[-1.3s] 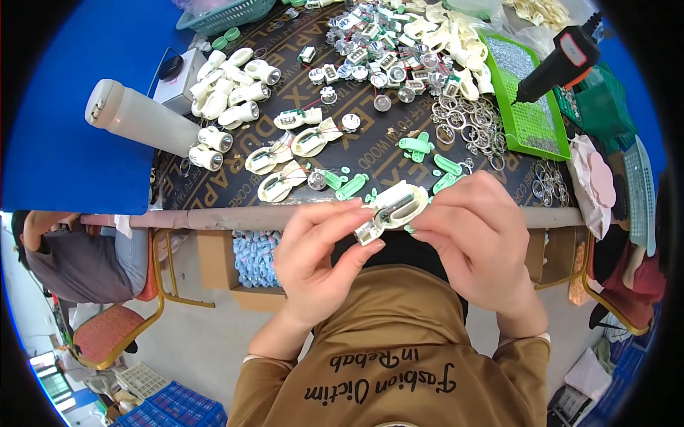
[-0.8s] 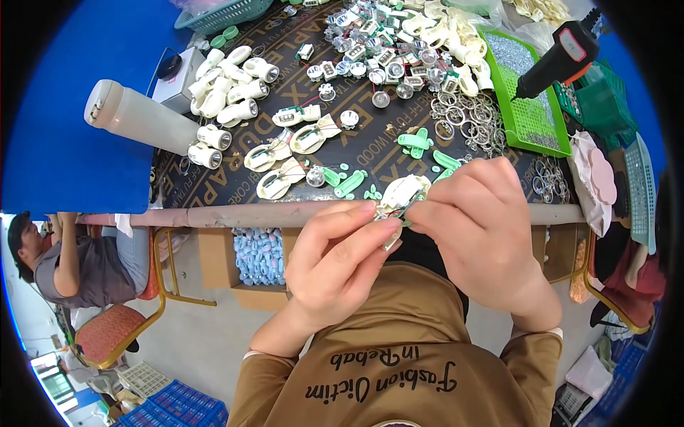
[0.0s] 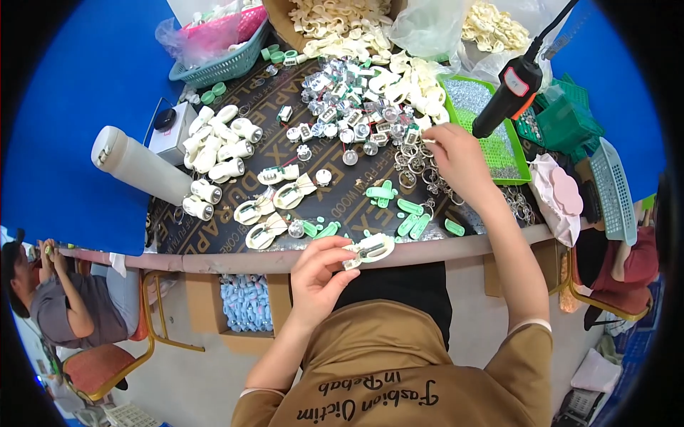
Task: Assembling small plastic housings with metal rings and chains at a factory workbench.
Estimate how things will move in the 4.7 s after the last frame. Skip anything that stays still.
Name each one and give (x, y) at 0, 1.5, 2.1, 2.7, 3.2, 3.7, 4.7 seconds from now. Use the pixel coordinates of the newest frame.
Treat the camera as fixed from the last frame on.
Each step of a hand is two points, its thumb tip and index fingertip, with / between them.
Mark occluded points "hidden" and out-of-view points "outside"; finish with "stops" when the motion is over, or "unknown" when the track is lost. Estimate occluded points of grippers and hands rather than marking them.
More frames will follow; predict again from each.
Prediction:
cream flashlight housing half with battery and reflector: (370, 251) (364, 254) (372, 245) (373, 252) (371, 253) (376, 261) (340, 277)
cream plastic housing cover: hidden (405, 92) (469, 213) (380, 250) (377, 250) (378, 260) (342, 275)
left hand: (355, 272)/(352, 255) (348, 270)/(346, 253) (357, 266)/(341, 229) (369, 279)/(343, 233) (369, 279)/(346, 237) (363, 278)/(361, 253) (365, 297)/(360, 266)
right hand: (436, 146)/(430, 140) (423, 80)/(402, 76) (486, 215)/(485, 204) (412, 249)/(399, 235) (408, 252)/(395, 238) (389, 275)/(376, 243) (437, 210)/(438, 208)

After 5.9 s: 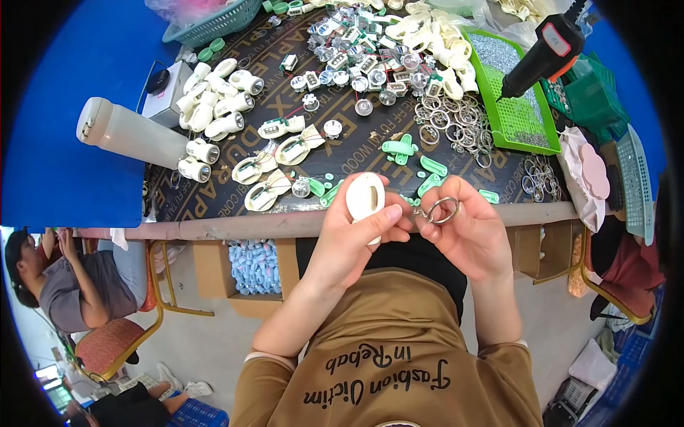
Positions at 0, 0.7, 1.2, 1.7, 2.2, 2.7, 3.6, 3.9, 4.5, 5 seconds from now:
cream flashlight housing half with battery and reflector: (366, 203) (369, 203) (364, 207) (366, 233) (373, 248) (379, 249) (386, 247) (399, 239) (399, 250) (397, 242)
cream plastic housing cover: (366, 199) (370, 199) (364, 205) (365, 233) (369, 252) (377, 252) (385, 253) (399, 248) (399, 257) (401, 237)
metal key ring with chain: (440, 210) (438, 217) (409, 233) (405, 222) (393, 239) (399, 234) (419, 253) hidden hidden hidden
left hand: (394, 209)/(382, 178) (399, 217)/(389, 183) (400, 228)/(383, 185) (356, 245)/(387, 203) (362, 267)/(395, 212) (364, 244)/(403, 215) (406, 271)/(400, 221) (405, 276)/(383, 218) (400, 266)/(386, 233) (407, 262)/(402, 222)
right hand: (465, 206)/(451, 208) (459, 210)/(451, 209) (404, 243)/(410, 226) (418, 231)/(423, 219) (409, 254)/(417, 235) (415, 238)/(414, 231) (406, 258)/(405, 223) (402, 264)/(408, 221) (401, 270)/(406, 231) (415, 256)/(411, 210)

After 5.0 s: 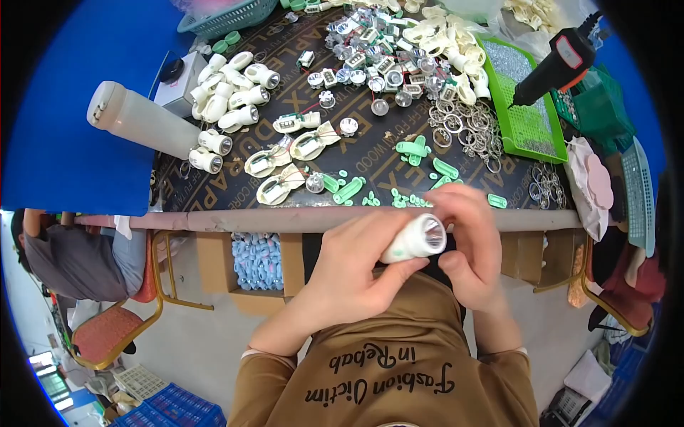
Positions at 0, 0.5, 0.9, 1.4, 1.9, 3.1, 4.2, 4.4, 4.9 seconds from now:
cream flashlight housing half with battery and reflector: (413, 239) (418, 253) (417, 248) (209, 99) (224, 76) (231, 73) stops
cream flashlight housing half with battery and reflector: (296, 122) (296, 122) (296, 122) (296, 122) (296, 122) (296, 122) (409, 253) stops
cream plastic housing cover: (415, 235) (420, 248) (417, 245) (209, 99) (225, 76) hidden hidden hidden hidden
left hand: (419, 260)/(416, 220) (403, 242)/(423, 247) (414, 255)/(419, 237) (218, 107)/(203, 94) (242, 78)/(224, 61) (231, 124)/(238, 109) (425, 269)/(428, 238) (422, 263)/(419, 243) (418, 258)/(416, 243)
right hand: (428, 254)/(427, 208) (438, 259)/(417, 231) (432, 251)/(419, 231) (419, 244)/(413, 216) (423, 237)/(418, 218) (318, 104)/(302, 93) (451, 211)/(439, 217) (451, 217)/(450, 218) (444, 211)/(442, 214)

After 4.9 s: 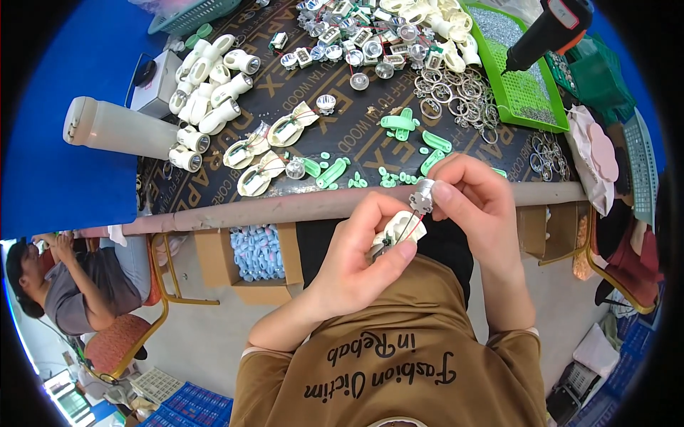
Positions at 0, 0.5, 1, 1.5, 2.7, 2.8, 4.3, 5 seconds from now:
cream flashlight housing half with battery and reflector: (398, 233) (398, 228) (398, 218) (401, 212) (399, 229) (399, 229) (392, 243) (389, 251)
left hand: (411, 243)/(408, 226) (407, 233)/(406, 228) (400, 217)/(405, 219) (406, 217)/(408, 200) (403, 244)/(394, 201) (403, 244)/(394, 201) (402, 259)/(391, 215) (405, 264)/(386, 227)
right hand: (435, 189)/(433, 193) (435, 183)/(426, 184) (437, 195)/(431, 197) (424, 208)/(426, 202) (415, 215)/(422, 208) (415, 215)/(421, 208) (409, 244)/(416, 224) (406, 260)/(420, 242)

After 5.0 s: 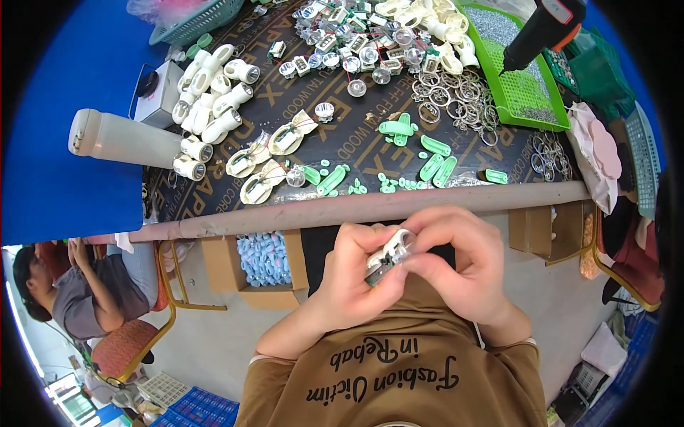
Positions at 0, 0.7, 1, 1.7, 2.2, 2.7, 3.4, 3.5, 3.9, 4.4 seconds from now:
cream flashlight housing half with battery and reflector: (389, 256) (390, 254) (390, 252) (388, 246) (387, 300) (336, 224) (369, 198) (377, 197) (387, 200) (388, 200)
small green button: hidden hidden hidden hidden hidden hidden (429, 156) (431, 190) (397, 216) (393, 217)
left hand: (404, 270)/(384, 233) (405, 268)/(392, 231) (408, 265)/(392, 229) (395, 257)/(382, 228) (379, 289)/(393, 233) (309, 238)/(305, 207) (364, 242)/(339, 212) (370, 240)/(346, 212) (384, 239)/(366, 215) (385, 238)/(367, 216)
right hand: (405, 266)/(418, 247) (409, 256)/(413, 240) (408, 249)/(412, 236) (401, 252)/(432, 213) (391, 283)/(396, 260) (439, 159)/(437, 155) (443, 163)/(444, 153) (435, 192)/(444, 184) (413, 222)/(409, 212) (417, 229)/(409, 212)

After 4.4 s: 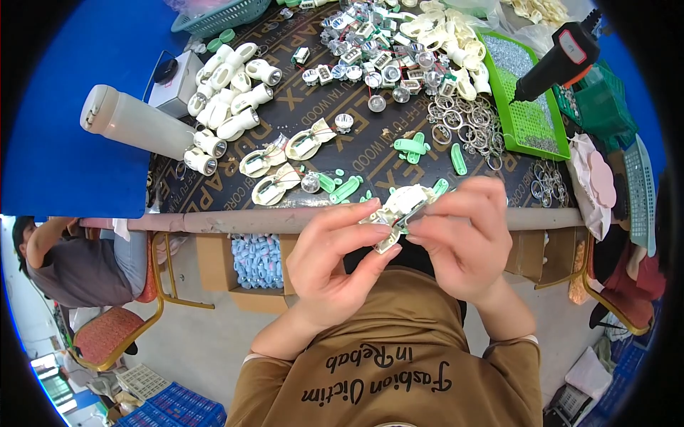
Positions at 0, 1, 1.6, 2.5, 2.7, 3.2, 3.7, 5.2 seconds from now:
cream flashlight housing half with battery and reflector: (401, 213) (378, 213) (381, 213) (377, 205) (376, 207) (384, 212) (404, 227) (377, 270)
cream plastic housing cover: hidden hidden hidden hidden (508, 217) (509, 223) (414, 224) (379, 267)
left hand: (394, 249)/(381, 227) (361, 232)/(352, 208) (363, 234)/(356, 211) (358, 227)/(350, 200) (357, 229)/(348, 203) (366, 235)/(347, 196) unknown
right hand: (424, 243)/(421, 227) (463, 65)/(453, 53) (417, 17)/(400, 1) (529, 234)/(517, 227) (510, 230)/(511, 206) (511, 240)/(521, 219) (436, 245)/(429, 212) (449, 207)/(443, 192)

